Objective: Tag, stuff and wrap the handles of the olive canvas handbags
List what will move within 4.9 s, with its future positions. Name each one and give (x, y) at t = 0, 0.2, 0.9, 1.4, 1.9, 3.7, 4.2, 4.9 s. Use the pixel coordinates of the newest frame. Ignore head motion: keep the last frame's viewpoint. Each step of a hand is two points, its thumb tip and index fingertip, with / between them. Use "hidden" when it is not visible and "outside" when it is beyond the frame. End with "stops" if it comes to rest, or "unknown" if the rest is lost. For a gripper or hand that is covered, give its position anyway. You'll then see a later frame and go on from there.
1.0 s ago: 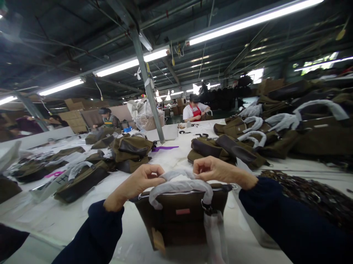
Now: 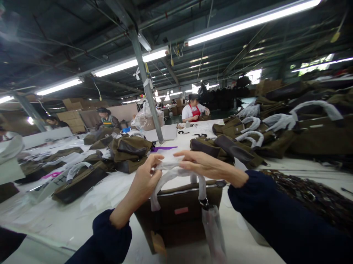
olive canvas handbag with wrapped handles: (181, 217) (182, 217) (183, 217) (185, 214) (187, 214) (170, 227) (161, 216) (145, 212)
left hand: (159, 171)/(163, 160) (160, 174)/(163, 170) (162, 189)/(161, 186) (185, 175)/(181, 174) (185, 176)/(179, 175) (173, 173)/(167, 172) (155, 161)/(148, 173) (143, 163)/(135, 177)
right hand: (182, 168)/(177, 161) (183, 178)/(186, 174) (187, 167)/(192, 167) (187, 170)/(190, 168) (190, 175)/(195, 172) unknown

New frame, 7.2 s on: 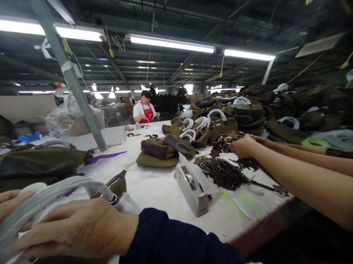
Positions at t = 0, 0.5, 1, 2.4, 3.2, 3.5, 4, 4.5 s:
olive canvas handbag with wrapped handles: hidden (86, 236) outside outside outside outside outside outside
small white wrapping strip: hidden (30, 185) (42, 200) (39, 213) (6, 214) (3, 214) (21, 194) (20, 196)

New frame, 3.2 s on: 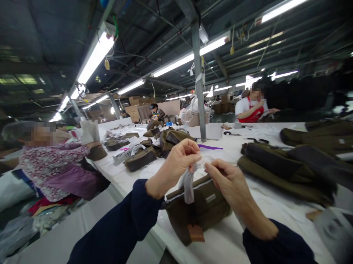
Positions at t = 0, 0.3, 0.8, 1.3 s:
small white wrapping strip: (201, 161) (201, 161) (202, 154) (193, 154)
left hand: (205, 157)/(199, 153) (203, 152)/(196, 148) (204, 159)/(202, 151) (190, 160)/(190, 148)
right hand: (206, 165)/(209, 175) (207, 167)/(215, 175) (208, 161)/(210, 170) (196, 151)/(197, 164)

